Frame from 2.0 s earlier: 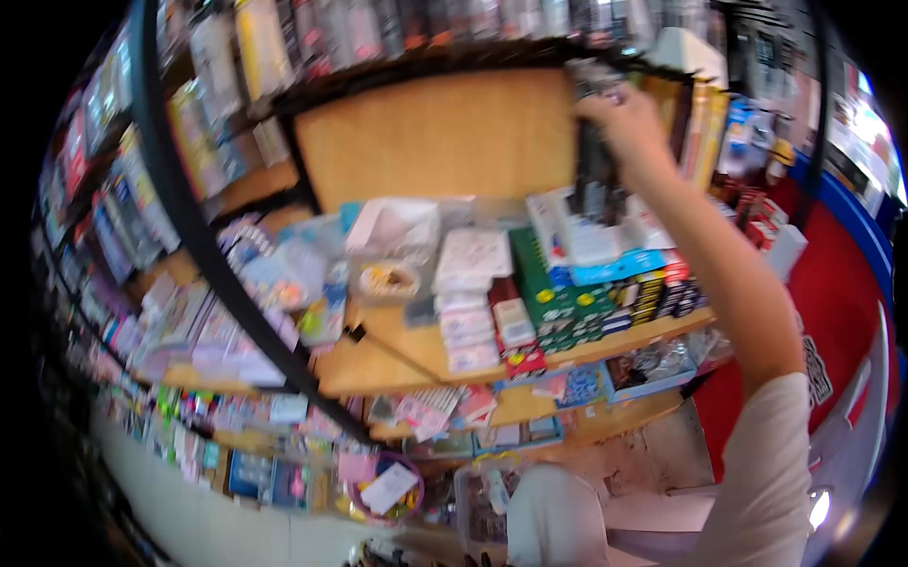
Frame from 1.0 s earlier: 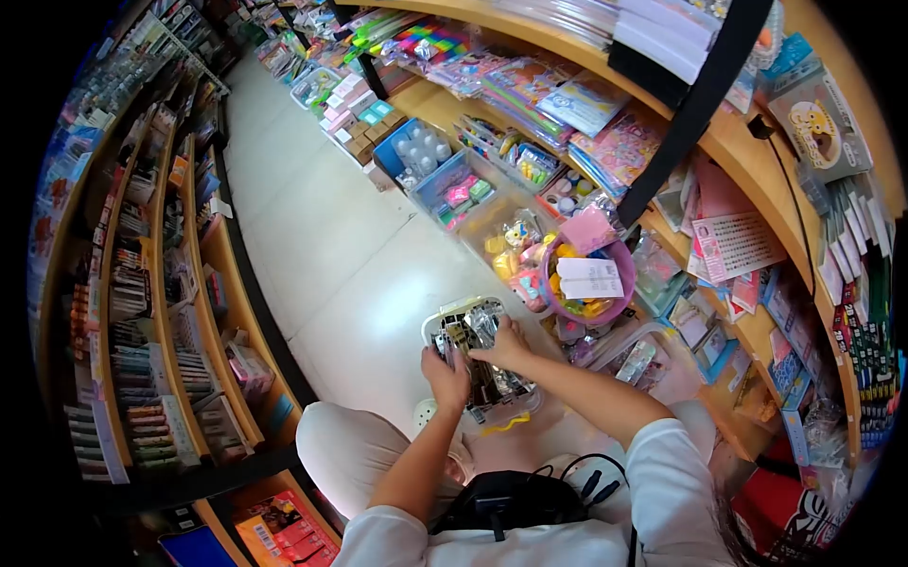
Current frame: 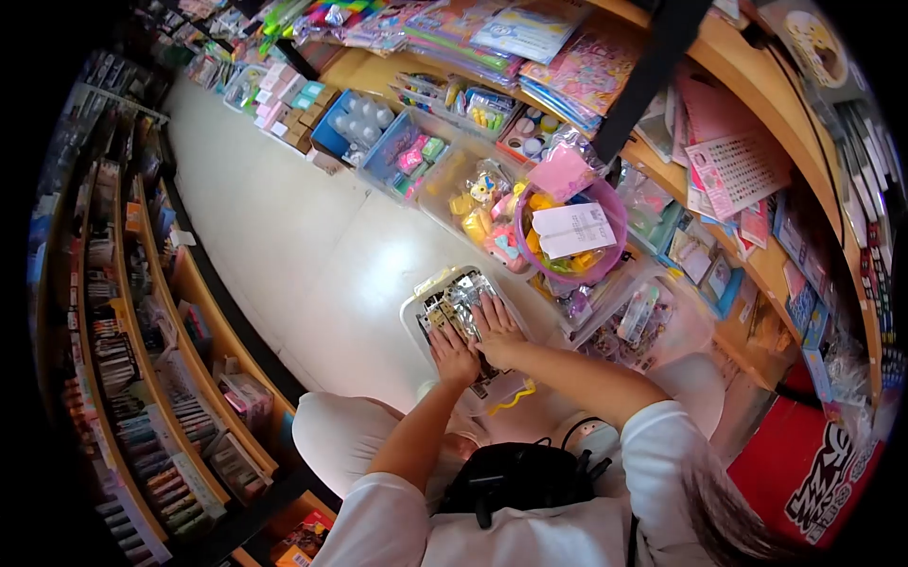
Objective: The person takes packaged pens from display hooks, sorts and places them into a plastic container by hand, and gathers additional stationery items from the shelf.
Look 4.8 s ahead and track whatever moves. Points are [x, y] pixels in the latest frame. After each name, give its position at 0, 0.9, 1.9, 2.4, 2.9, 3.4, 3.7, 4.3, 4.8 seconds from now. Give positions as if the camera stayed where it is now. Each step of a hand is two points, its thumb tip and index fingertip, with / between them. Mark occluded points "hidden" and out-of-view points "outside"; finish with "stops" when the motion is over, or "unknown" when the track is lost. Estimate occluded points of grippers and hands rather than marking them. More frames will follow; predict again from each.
left hand: [472, 340]/[443, 323] [500, 407]/[502, 370] [506, 367]/[505, 327] [488, 343]/[492, 307] [482, 327]/[484, 293] [481, 327]/[485, 295] [477, 327]/[481, 295] [477, 335]/[483, 305] [468, 313]/[461, 282]
right hand: [475, 343]/[477, 306] [506, 346]/[490, 322] [525, 328]/[519, 327] [527, 327]/[498, 335] [529, 325]/[497, 328] [536, 331]/[497, 326] [526, 350]/[497, 348] [514, 347]/[493, 336] [525, 304]/[502, 304]

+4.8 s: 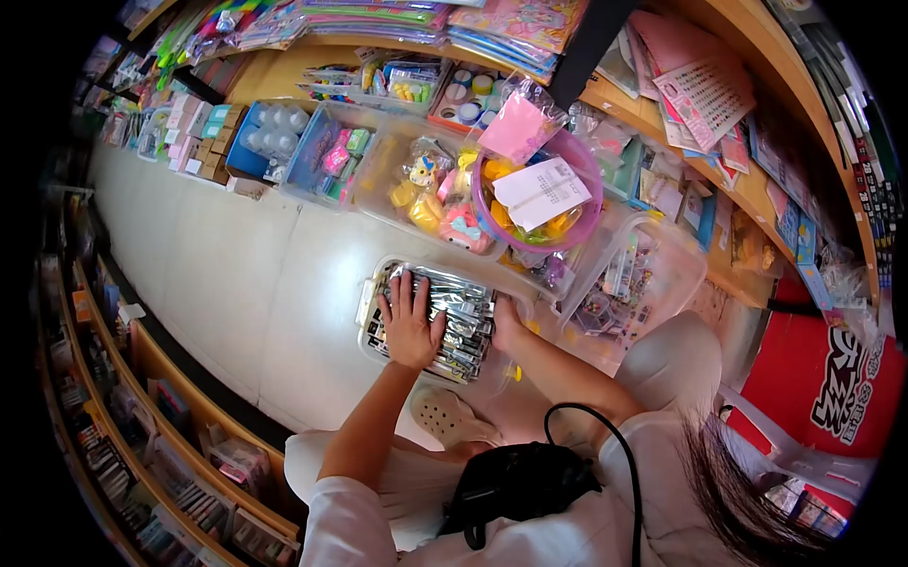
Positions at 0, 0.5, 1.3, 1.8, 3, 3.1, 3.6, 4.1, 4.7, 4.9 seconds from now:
right hand: [500, 285]/[475, 292] [501, 302]/[468, 311] unknown

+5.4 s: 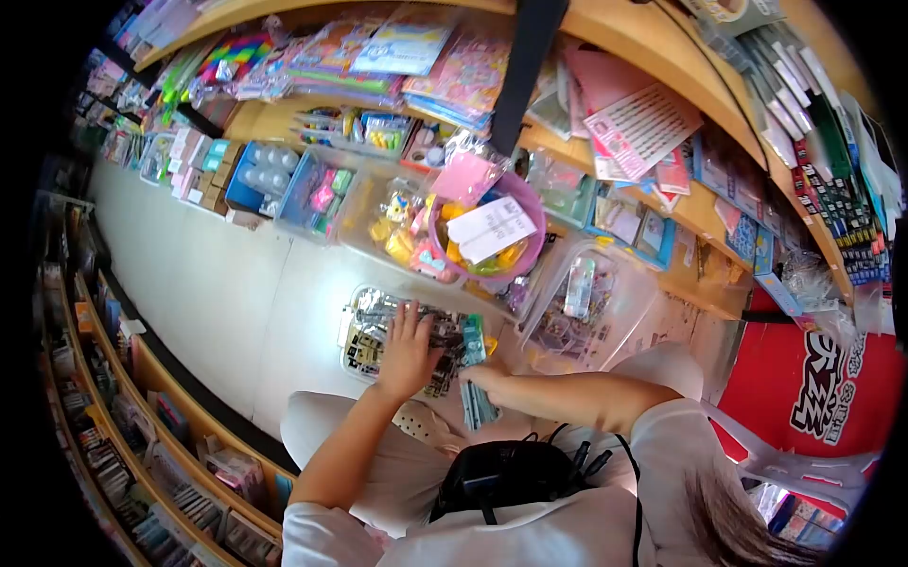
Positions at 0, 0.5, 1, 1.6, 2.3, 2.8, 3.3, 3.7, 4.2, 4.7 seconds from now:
bunch of teal and gray packaged pens: [475, 371] [466, 362] [459, 354] [467, 349] [468, 345] [469, 345] [472, 346] [472, 346] hidden hidden
left hand: [439, 350]/[433, 316] [439, 372]/[430, 325] [448, 411]/[425, 384] [459, 397]/[456, 364] [463, 389]/[461, 375] [476, 390]/[464, 372] [480, 383]/[473, 359] [402, 314]/[367, 302] unknown
right hand: [460, 377]/[463, 374] [451, 365]/[460, 362] [435, 356]/[442, 353] [469, 387]/[468, 356] [470, 379]/[466, 370] [477, 374]/[472, 365] [602, 340]/[603, 327] [654, 353]/[654, 343] unknown

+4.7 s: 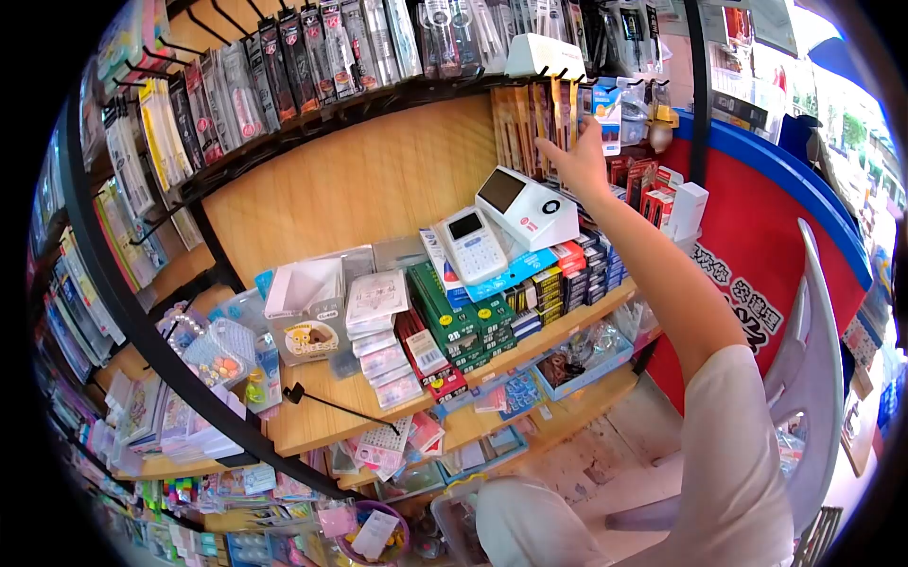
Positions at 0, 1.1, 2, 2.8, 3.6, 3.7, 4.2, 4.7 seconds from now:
bunch of yellow packaged pens: [536, 128] [517, 111] [519, 117] [509, 128] [516, 126] [520, 126] [533, 129] [537, 134]
left hand: [302, 551]/[273, 554] [202, 392]/[172, 391] [203, 394]/[174, 389] stops
right hand: [541, 138]/[588, 113] [483, 133]/[532, 115] [494, 129]/[513, 138] [501, 116]/[499, 114] [509, 119]/[510, 115] [513, 119]/[516, 113] [524, 122]/[526, 121] [588, 114]/[602, 107]

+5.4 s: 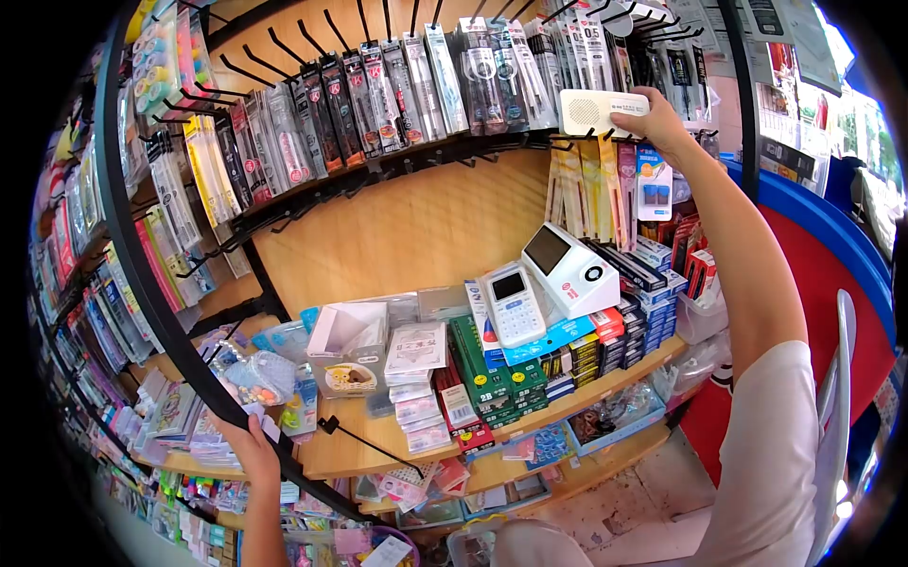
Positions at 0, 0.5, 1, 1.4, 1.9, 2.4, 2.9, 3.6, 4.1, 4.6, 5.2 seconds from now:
bunch of yellow packaged pens: [587, 190] [587, 190] [587, 190] [587, 190] [587, 190] [583, 186] [576, 188] [569, 188] [577, 186] [587, 191] [634, 175]
white rectangular speaker: [604, 113] [604, 85] [439, 131] stops
right hand: [613, 115]/[629, 93] [630, 79]/[635, 69] [456, 112]/[465, 100] [490, 83]/[509, 68] [592, 156]/[624, 142] [570, 174]/[612, 163] [552, 160]/[589, 143] [541, 154]/[582, 140] [553, 158]/[566, 149] [562, 165]/[576, 157] [612, 139]/[619, 134]

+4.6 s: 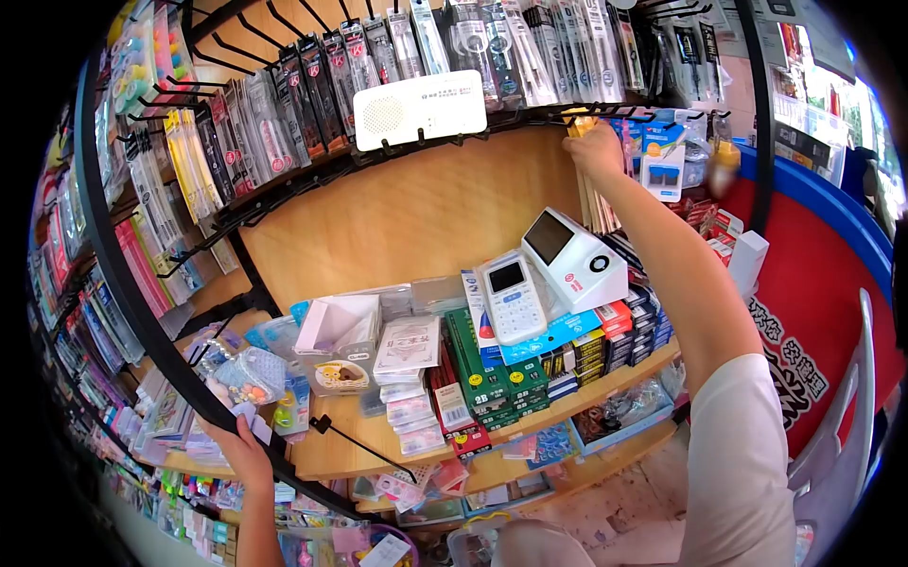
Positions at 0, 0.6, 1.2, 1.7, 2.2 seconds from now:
bunch of yellow packaged pens: [592, 174] [648, 156] outside outside outside
left hand: [234, 420]/[199, 406] [237, 423]/[197, 402] outside outside outside
right hand: [565, 146]/[579, 137] [619, 114]/[627, 109] outside outside outside

